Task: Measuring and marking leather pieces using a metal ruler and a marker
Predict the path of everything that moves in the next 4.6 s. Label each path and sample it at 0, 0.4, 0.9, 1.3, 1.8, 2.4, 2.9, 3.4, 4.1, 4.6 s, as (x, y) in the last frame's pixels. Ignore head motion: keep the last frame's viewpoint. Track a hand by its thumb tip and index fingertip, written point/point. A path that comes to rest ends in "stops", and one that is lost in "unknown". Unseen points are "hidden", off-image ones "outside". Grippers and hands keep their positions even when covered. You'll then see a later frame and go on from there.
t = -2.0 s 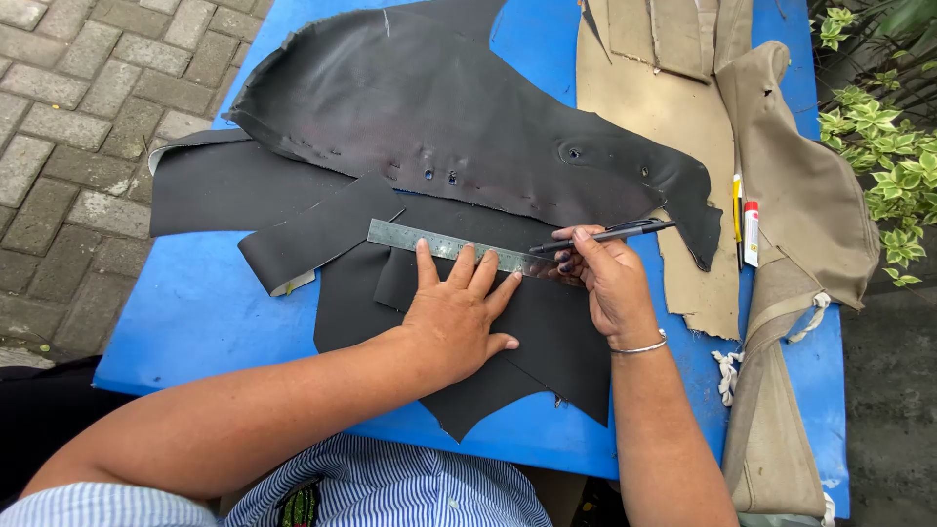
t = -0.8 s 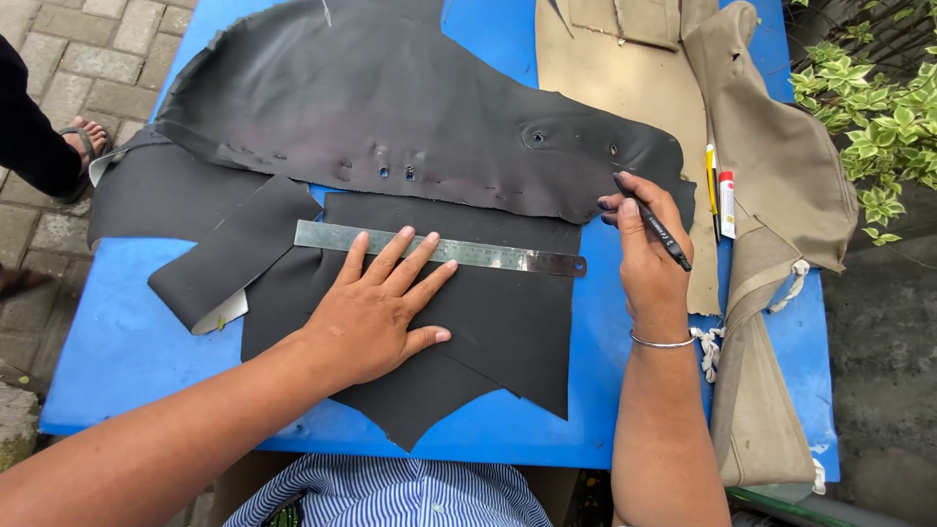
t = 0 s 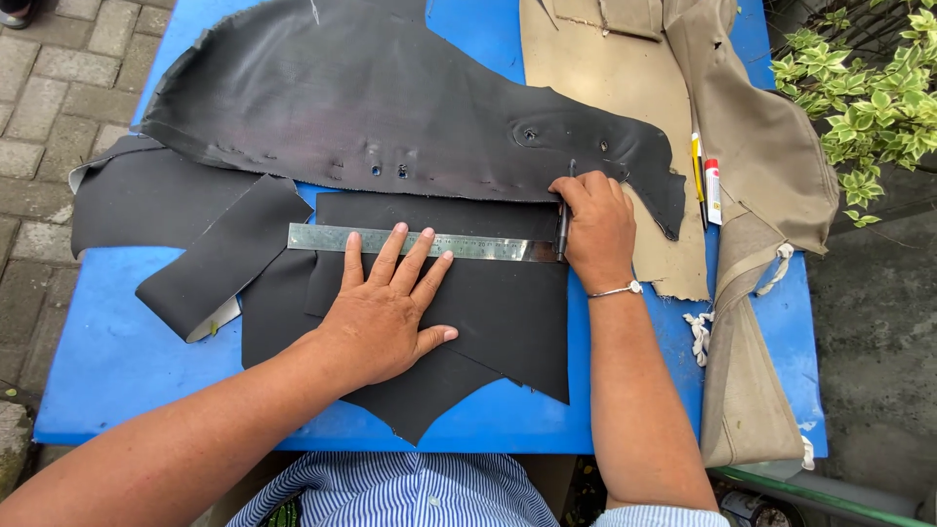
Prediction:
metal ruler: (432, 246) (434, 246) (431, 245) (431, 245) (423, 242) (418, 245) (424, 251) (439, 261) stops
black marker pen: (564, 215) (598, 237) (571, 240) (555, 236) (545, 238) (503, 265) (498, 270) (499, 268) (519, 225) (488, 193)
large curved black leather piece with holes: (395, 107) (436, 127) (428, 130) stops
left hand: (457, 330)/(444, 258) (455, 331)/(442, 259) (429, 252)/(400, 184) (417, 234)/(392, 181) (460, 317)/(439, 244) (460, 345)/(448, 267) (468, 360)/(461, 272) (466, 368)/(463, 279) (477, 363)/(456, 274) (471, 359)/(453, 272)
right hand: (569, 197)/(553, 190) (611, 214)/(587, 213) (555, 237)/(550, 210) (543, 229)/(536, 207) (522, 223)/(514, 194) (477, 251)/(466, 225) (483, 260)/(472, 236) (510, 256)/(487, 244) (523, 249)/(518, 209) (445, 189)/(427, 186)

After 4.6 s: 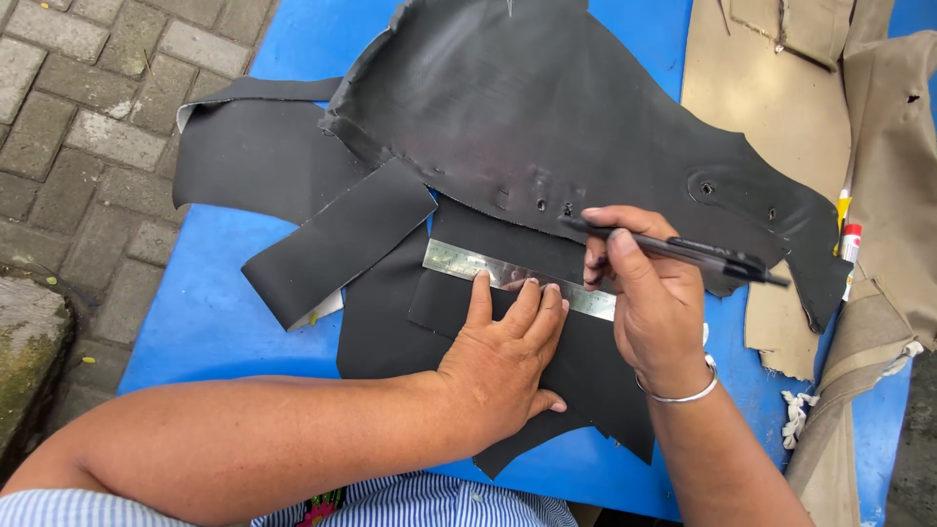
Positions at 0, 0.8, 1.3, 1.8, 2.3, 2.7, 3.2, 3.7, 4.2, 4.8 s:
black marker pen: (674, 250) (546, 214) (562, 199) (535, 218) (517, 230) (543, 237) (566, 231) (655, 276) (689, 299) (728, 295)
left hand: (569, 401)/(567, 302) (555, 393)/(566, 298) (555, 395)/(565, 297) (549, 394)/(567, 304) (557, 399)/(567, 304) (561, 400)/(570, 304) stops
right hand: (619, 232)/(590, 219) (500, 223)/(493, 218) (529, 201)/(507, 182) (508, 208)/(470, 204) (477, 234)/(472, 225) (504, 236)/(504, 243) (524, 235)/(520, 239) (608, 267)/(605, 274) (647, 287)/(642, 295) (685, 295)/(681, 303)

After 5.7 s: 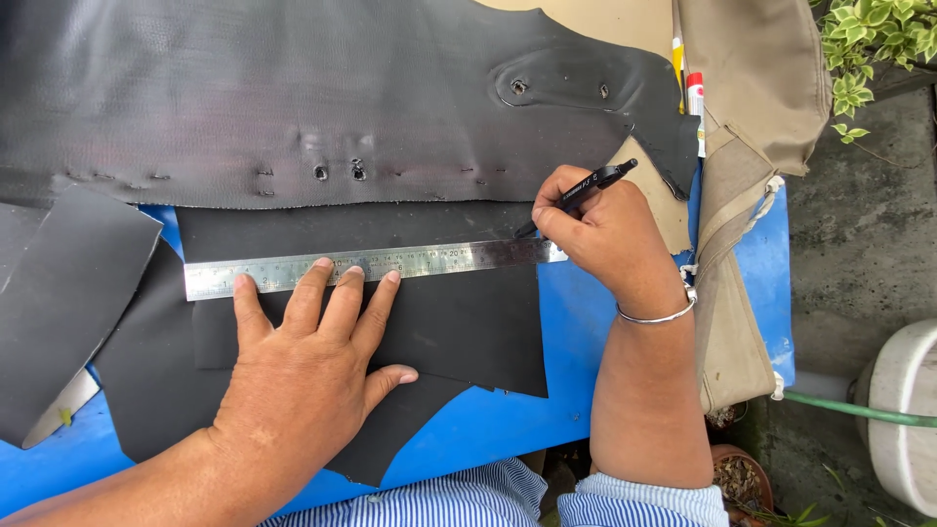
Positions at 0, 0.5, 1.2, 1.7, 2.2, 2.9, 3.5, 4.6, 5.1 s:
black marker pen: (577, 196) (574, 207) (582, 201) (538, 212) (397, 235) (289, 245) (359, 228) (524, 211) (545, 206)
right hand: (548, 216)/(540, 225) (544, 228)/(535, 230) (554, 220)/(550, 228) (495, 208)/(490, 208) (350, 246)/(340, 228) (259, 257)/(241, 243) (335, 243)/(319, 237) (495, 226)/(482, 227) (521, 224)/(510, 229)

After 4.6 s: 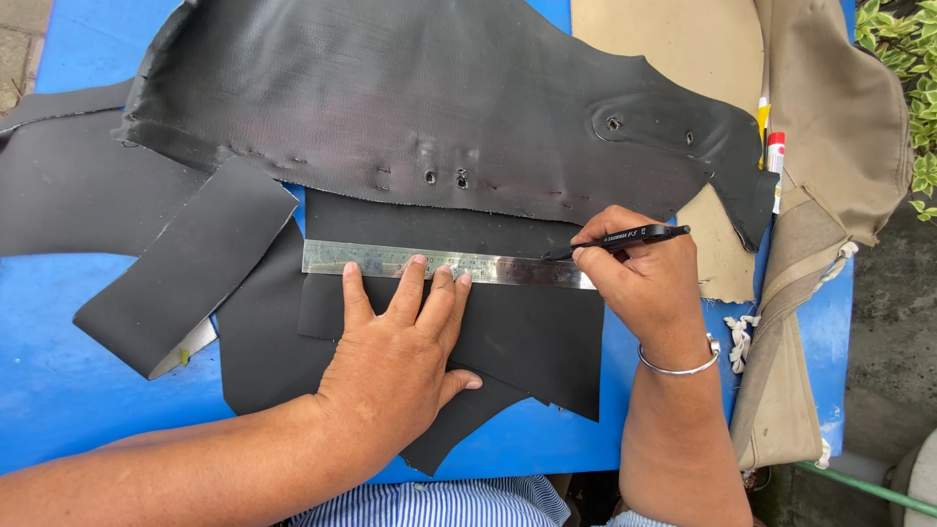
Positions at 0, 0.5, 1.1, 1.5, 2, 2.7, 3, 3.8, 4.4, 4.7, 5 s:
metal ruler: (468, 268) (475, 269) (472, 275) (471, 266) (469, 252) (469, 256) (466, 256) (458, 252) (465, 253) stops
black marker pen: (618, 242) (636, 239) (631, 237) (631, 237) (633, 239) (381, 197) (378, 201) (532, 215) (642, 226) (669, 227) (670, 230)
left hand: (482, 379)/(467, 277) (484, 379)/(467, 279) (483, 384)/(459, 283) (486, 369)/(458, 266) (487, 355)/(458, 254) (474, 361)/(450, 272) stops
right hand: (587, 251)/(574, 250) (610, 253)/(598, 256) (606, 251)/(594, 252) (606, 251)/(594, 252) (587, 233)/(583, 221) (341, 220)/(328, 201) (340, 222)/(331, 205) (495, 222)/(491, 215) (602, 234)/(598, 226) (629, 232)/(626, 229) (630, 233)/(627, 229)

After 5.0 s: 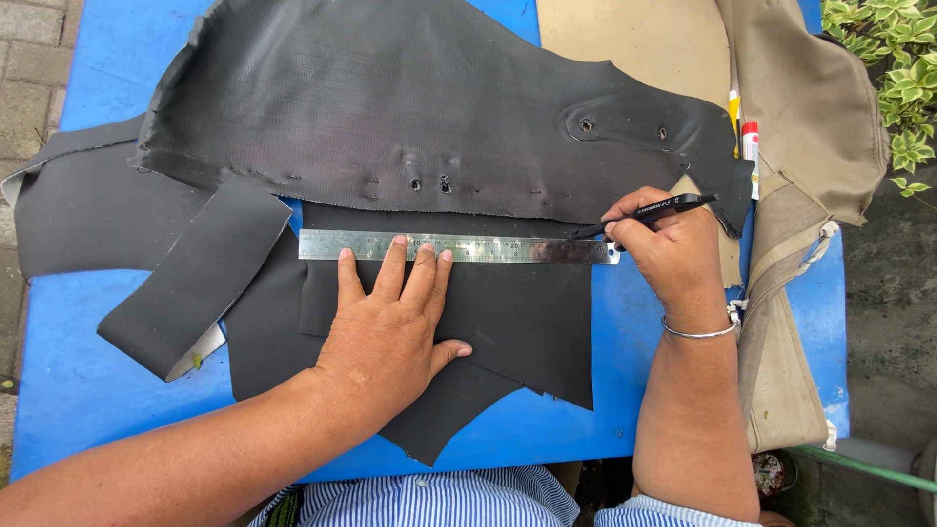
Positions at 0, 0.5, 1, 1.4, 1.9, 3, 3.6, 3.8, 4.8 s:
black marker pen: (644, 215) (639, 218) (643, 220) (652, 217) (652, 216) (376, 213) (511, 227) (532, 230) (581, 236)
right hand: (607, 220)/(605, 218) (605, 227)/(600, 226) (610, 228)/(606, 227) (624, 224)/(619, 223) (621, 227)/(617, 224) (348, 228)/(337, 217) (475, 233)/(470, 227) (498, 233)/(495, 229) (541, 236)/(538, 239)

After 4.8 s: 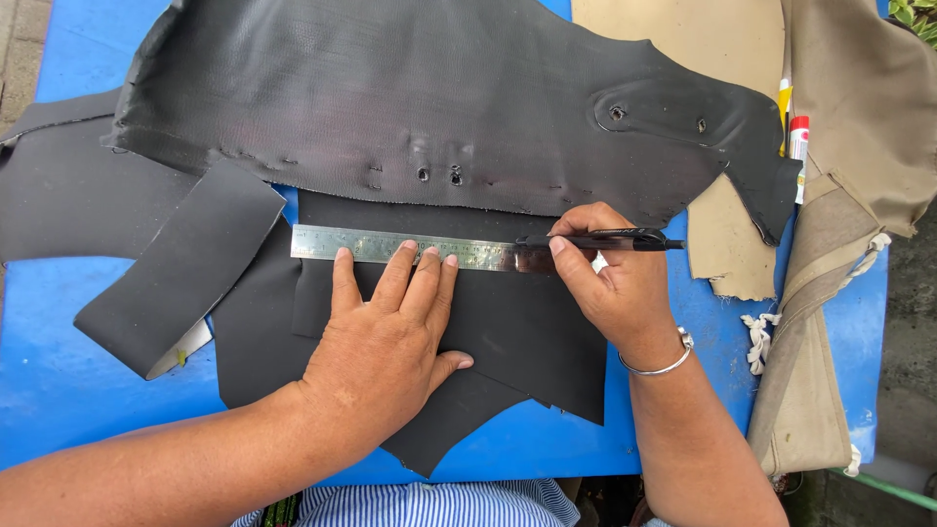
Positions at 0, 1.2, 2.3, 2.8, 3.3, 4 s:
black marker pen: (603, 242) (677, 224) (495, 258) (410, 219) (408, 226) (578, 253)
right hand: (559, 239)/(555, 242) (643, 236)/(640, 247) (487, 263)/(469, 243) (402, 226)/(387, 217) (400, 234)/(385, 227) (560, 249)/(553, 242)

